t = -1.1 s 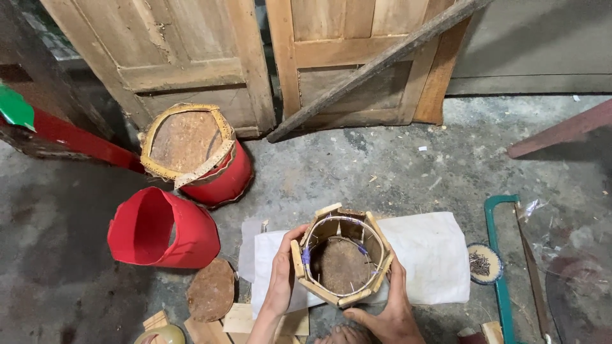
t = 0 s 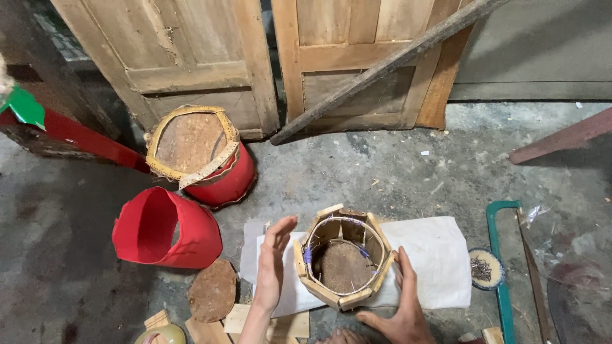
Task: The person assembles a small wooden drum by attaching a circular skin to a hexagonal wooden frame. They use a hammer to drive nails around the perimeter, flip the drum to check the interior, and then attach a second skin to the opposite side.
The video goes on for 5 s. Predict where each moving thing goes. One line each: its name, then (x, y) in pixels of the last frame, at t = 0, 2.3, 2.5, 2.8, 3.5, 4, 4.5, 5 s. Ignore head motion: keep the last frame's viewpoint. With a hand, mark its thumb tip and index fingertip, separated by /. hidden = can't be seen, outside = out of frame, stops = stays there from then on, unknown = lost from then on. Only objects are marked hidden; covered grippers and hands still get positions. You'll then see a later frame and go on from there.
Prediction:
left hand: (264, 242)/(293, 218) (352, 340)/(348, 327) (357, 341)/(353, 327) outside/(347, 334) outside outside outside outside
right hand: (355, 316)/(402, 252) outside outside/(362, 326) (340, 334)/(341, 321) outside/(328, 337) outside/(331, 332) (336, 342)/(331, 325) (337, 333)/(338, 326)

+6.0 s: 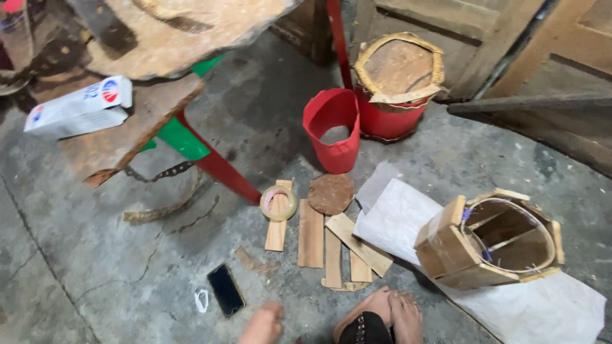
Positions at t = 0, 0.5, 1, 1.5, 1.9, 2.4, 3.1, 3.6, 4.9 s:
round drum skin: (331, 194) (331, 194) (331, 194) (331, 194) (331, 194) (331, 194) (335, 199) (346, 160) (514, 248)
left hand: (274, 324)/(283, 313) (265, 292)/(267, 283) (272, 263)/(269, 253) (262, 229)/(266, 203) (171, 190)/(168, 184) (284, 211)/(286, 212) (317, 211)/(318, 205) (310, 170)/(314, 165) (475, 220)/(474, 211)

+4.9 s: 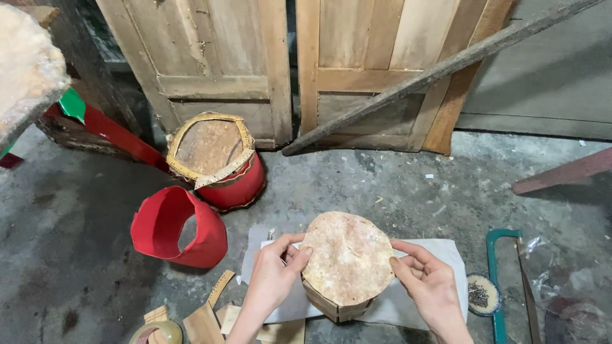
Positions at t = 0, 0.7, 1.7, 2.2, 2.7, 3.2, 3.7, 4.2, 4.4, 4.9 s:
left hand: (307, 254)/(307, 243) (309, 255)/(308, 243) (324, 234)/(329, 215) (324, 234)/(330, 222) (322, 231)/(331, 223) (320, 234)/(333, 221) (335, 260)/(334, 221) stops
right hand: (395, 266)/(392, 247) (387, 262)/(391, 235) (335, 283)/(331, 243) (390, 261)/(390, 230) (383, 267)/(383, 244) (380, 266)/(382, 241) (380, 266)/(382, 241) (355, 281)/(365, 242) stops

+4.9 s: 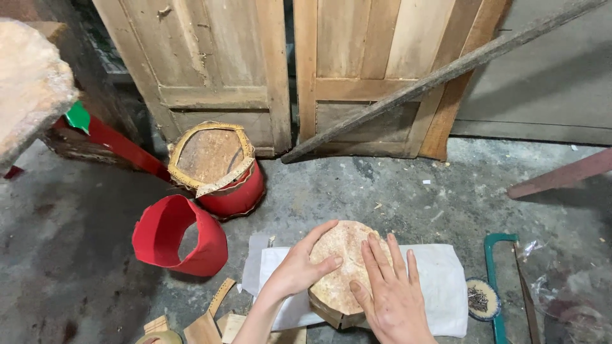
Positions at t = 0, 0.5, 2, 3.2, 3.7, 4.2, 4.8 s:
round drum skin: (349, 268) (354, 267) (356, 252) (355, 263) (357, 265) (358, 275) (352, 273)
left hand: (336, 265)/(335, 224) (341, 267)/(340, 225) (315, 239)/(318, 219) (317, 241)/(324, 226) (317, 248)/(325, 235) (319, 254)/(328, 239) (313, 248)/(325, 233)
right hand: (353, 284)/(367, 246) (382, 269)/(393, 241) (397, 276)/(389, 281) unknown

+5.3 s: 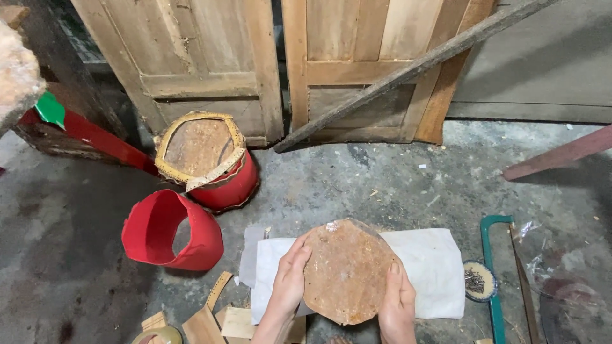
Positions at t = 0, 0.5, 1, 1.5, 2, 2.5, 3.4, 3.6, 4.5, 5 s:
left hand: (307, 251)/(319, 233) (320, 263)/(322, 230) (307, 252)/(325, 227) (323, 266)/(324, 229) (324, 266)/(325, 232) (324, 270)/(323, 235) outside outside outside/(282, 324) (385, 288)/(359, 242)
right hand: (394, 269)/(378, 254) (395, 270)/(382, 253) (398, 268)/(385, 250) (392, 268)/(383, 246) (356, 276)/(363, 238) (359, 276)/(365, 240) (364, 274)/(369, 240) (358, 279)/(363, 244) (357, 282)/(364, 244) (369, 284)/(369, 245)

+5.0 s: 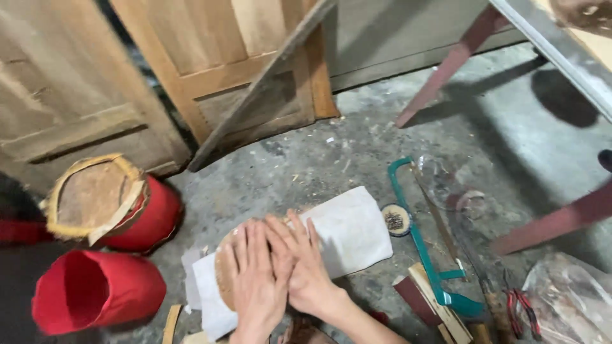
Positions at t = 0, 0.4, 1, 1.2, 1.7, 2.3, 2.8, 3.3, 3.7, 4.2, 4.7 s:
round drum skin: (251, 268) (260, 263) stops
left hand: (288, 258)/(259, 228) (300, 269)/(261, 235) (303, 267)/(267, 235) (301, 268)/(266, 235) (303, 267)/(266, 234) stops
right hand: (268, 261)/(262, 228) (334, 231)/(331, 212) (399, 233)/(400, 216) (395, 231)/(393, 217) (394, 226)/(395, 220) (404, 217)/(404, 206) (391, 230)/(400, 221) (402, 220)/(403, 215) (396, 231)/(394, 230) (395, 227)/(396, 227) (402, 226)/(398, 226)

